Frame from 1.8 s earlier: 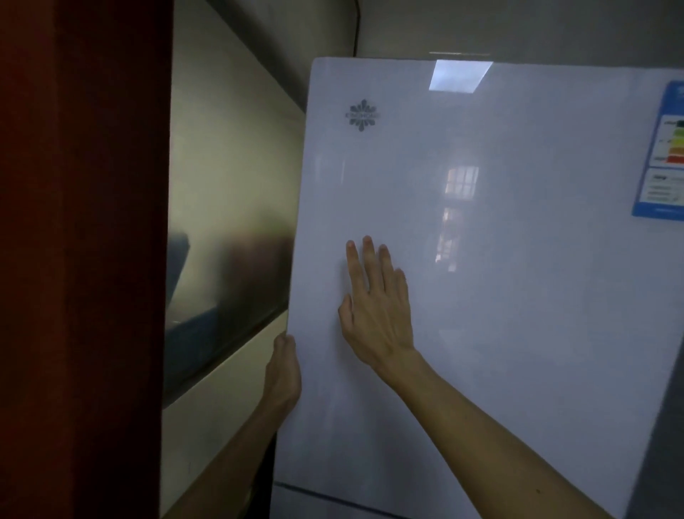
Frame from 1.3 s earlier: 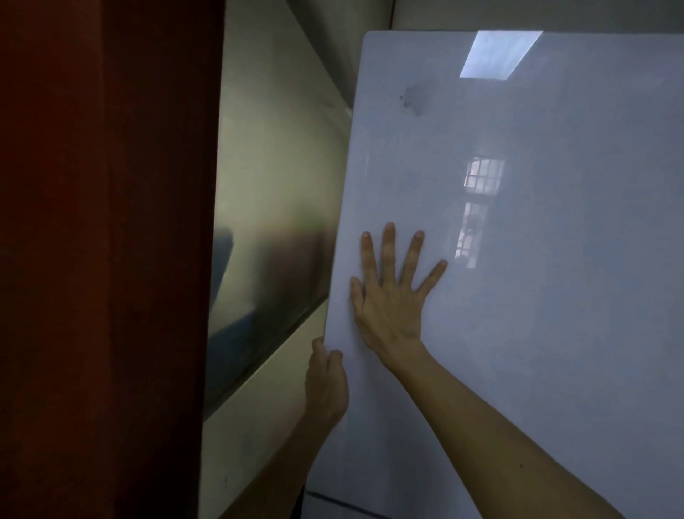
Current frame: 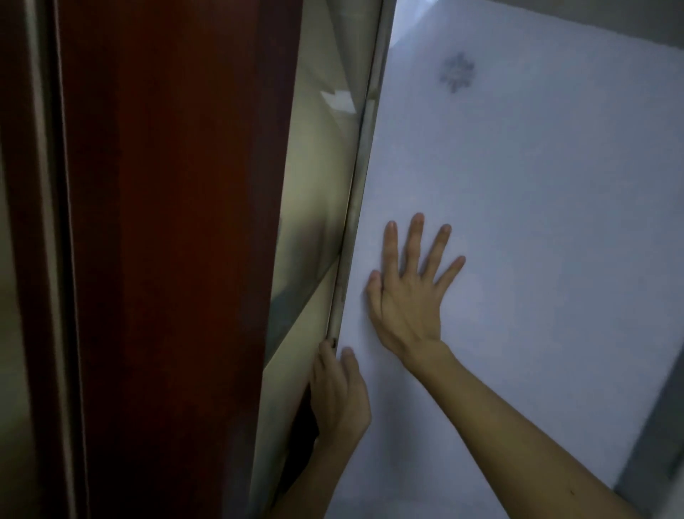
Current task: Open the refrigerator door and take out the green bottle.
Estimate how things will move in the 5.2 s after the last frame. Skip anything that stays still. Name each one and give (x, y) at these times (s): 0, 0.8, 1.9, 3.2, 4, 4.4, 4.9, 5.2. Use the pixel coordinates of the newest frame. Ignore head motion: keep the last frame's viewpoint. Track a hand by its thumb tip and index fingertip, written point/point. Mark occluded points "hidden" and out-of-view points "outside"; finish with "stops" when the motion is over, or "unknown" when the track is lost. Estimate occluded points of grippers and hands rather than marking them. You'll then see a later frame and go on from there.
white upper refrigerator door: (513, 278) outside hidden outside stops
left hand: (346, 345)/(338, 339) outside unknown
right hand: (377, 268)/(399, 224) outside unknown

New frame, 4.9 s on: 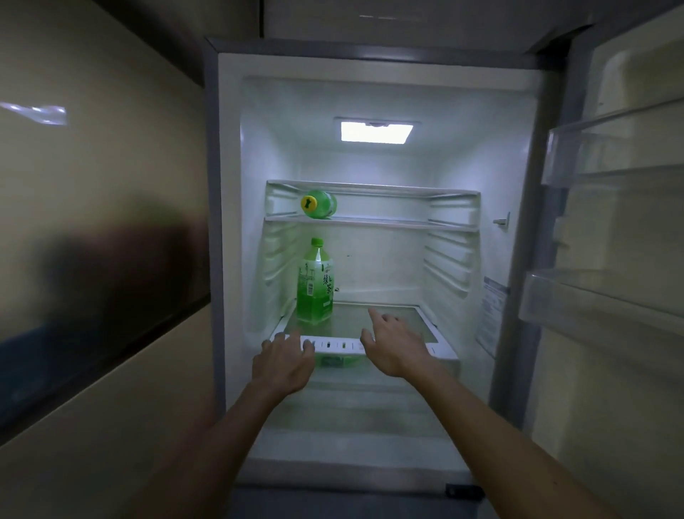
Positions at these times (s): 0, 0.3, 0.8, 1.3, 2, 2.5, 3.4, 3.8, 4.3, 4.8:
large green bottle with pale label: (315, 286) (315, 286) (315, 286) (315, 280) (330, 276) (333, 285) (343, 348) (337, 431) outside hidden
green bottle cap: (317, 242) (317, 242) (317, 242) (317, 237) (333, 227) (339, 232) (349, 254) (351, 298) outside hidden
left hand: (304, 341)/(300, 343) (309, 310)/(303, 315) (296, 291)/(306, 300) (292, 285)/(307, 290) (304, 282)/(324, 293) (298, 288)/(323, 298) (288, 371)/(321, 380) (236, 482)/(293, 502) outside unknown
right hand: (366, 328)/(372, 309) (346, 289)/(355, 270) (309, 272)/(337, 243) (299, 273)/(324, 247) (311, 261)/(343, 243) (315, 265)/(350, 250) (306, 316)/(365, 274) (271, 403)/(370, 324) unknown

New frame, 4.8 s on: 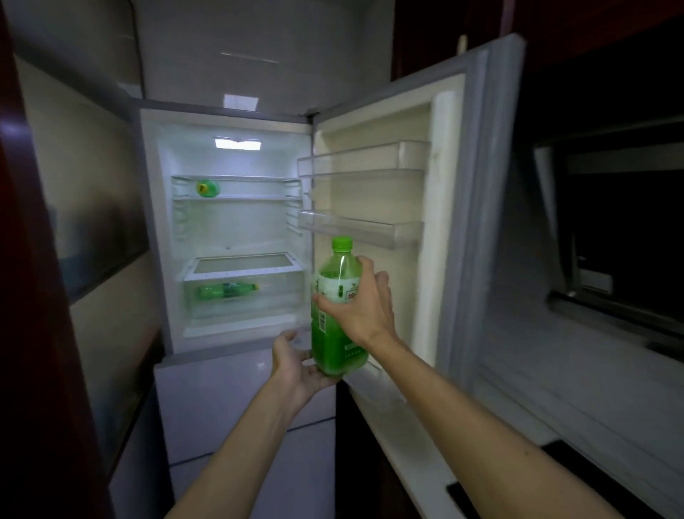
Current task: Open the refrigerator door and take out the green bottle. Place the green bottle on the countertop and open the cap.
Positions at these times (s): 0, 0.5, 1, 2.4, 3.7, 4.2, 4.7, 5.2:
large green bottle with pale label: (341, 312) (535, 360) outside hidden hidden hidden hidden hidden
green bottle cap: (342, 244) (561, 271) outside hidden hidden hidden hidden hidden
left hand: (304, 329)/(324, 349) (485, 380)/(506, 407) outside unknown
right hand: (314, 294)/(350, 259) (523, 342)/(576, 294) outside unknown

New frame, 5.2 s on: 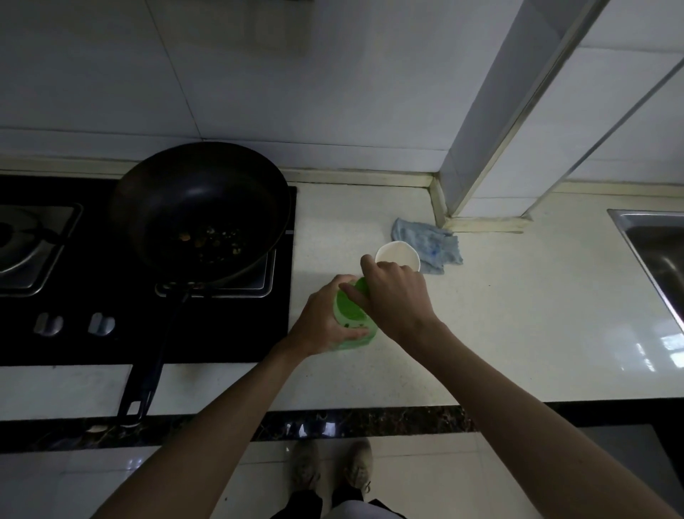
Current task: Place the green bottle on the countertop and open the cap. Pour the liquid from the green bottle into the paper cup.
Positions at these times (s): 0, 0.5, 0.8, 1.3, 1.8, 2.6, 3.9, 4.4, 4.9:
green bottle cap: (363, 286) hidden hidden hidden (365, 287) (365, 288) (432, 341) (438, 338) (438, 338)
left hand: (374, 331)/(362, 284) (373, 330)/(361, 285) (374, 332)/(360, 286) (373, 332)/(360, 284) (372, 331)/(361, 282) (374, 331)/(362, 285) (373, 335)/(358, 285) (367, 349)/(345, 298) (361, 335)/(341, 291)
right hand: (342, 281)/(363, 268) (351, 297)/(352, 281) (371, 310)/(352, 290) (355, 298)/(351, 277) (340, 297)/(351, 259) (355, 289)/(354, 266) (423, 345)/(431, 335) (396, 347)/(404, 301) (360, 342)/(387, 281)

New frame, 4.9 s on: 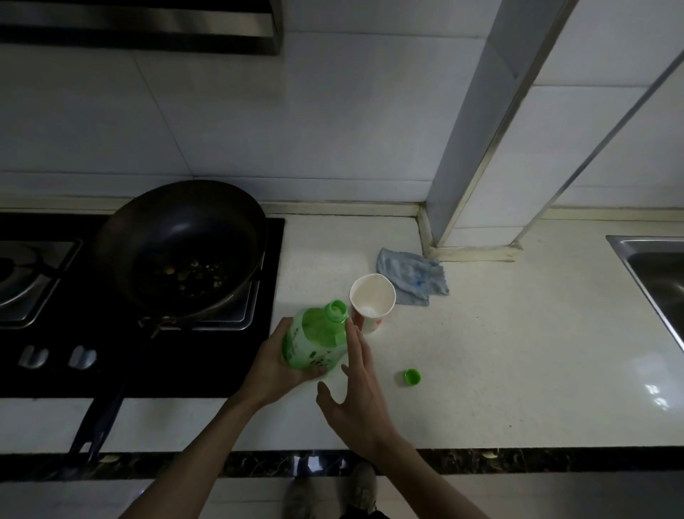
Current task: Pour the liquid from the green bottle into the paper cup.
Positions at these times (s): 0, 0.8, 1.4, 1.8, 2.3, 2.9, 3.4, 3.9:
large green bottle with pale label: (315, 339) (309, 310) (310, 310) (310, 308) (307, 306) (302, 306) (295, 306) (301, 305)
left hand: (327, 373)/(310, 326) (310, 349)/(298, 307) (298, 354)/(286, 304) (293, 345)/(290, 299) (291, 339)/(285, 300) (289, 341)/(282, 297) (282, 341)/(274, 302) (286, 342)/(281, 297)
right hand: (318, 382)/(349, 318) (306, 323)/(335, 294) (315, 303)/(338, 293) (322, 300)/(339, 294) (322, 298)/(334, 293) (318, 297)/(332, 291) (311, 297)/(322, 293) (318, 296)/(330, 292)

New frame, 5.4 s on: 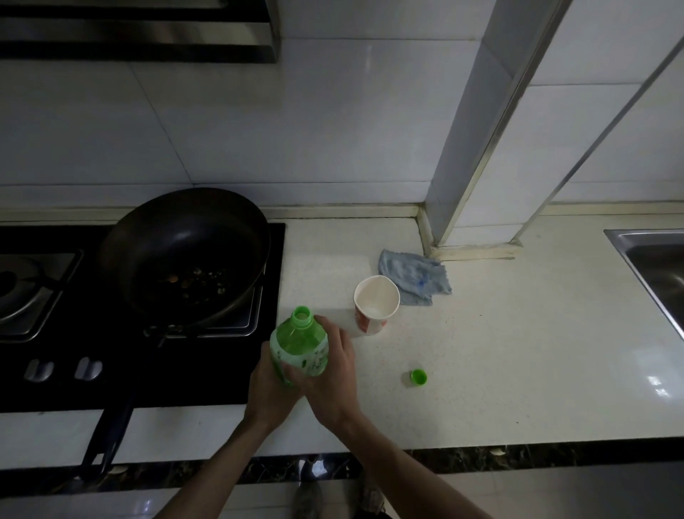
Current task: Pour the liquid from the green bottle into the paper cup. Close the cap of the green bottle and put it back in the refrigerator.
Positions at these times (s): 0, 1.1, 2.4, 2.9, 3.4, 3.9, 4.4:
large green bottle with pale label: (299, 348) (310, 349) (315, 349) stops
green bottle cap: (418, 377) (418, 377) (324, 321) (307, 325) stops
left hand: (318, 376)/(292, 343) (325, 376)/(301, 339) (321, 382)/(308, 334) stops
right hand: (283, 365)/(312, 318) (299, 370)/(324, 320) (318, 328)/(329, 312) (305, 331)/(301, 315) (296, 331)/(313, 316) (312, 329)/(297, 313) (286, 317)/(312, 309)

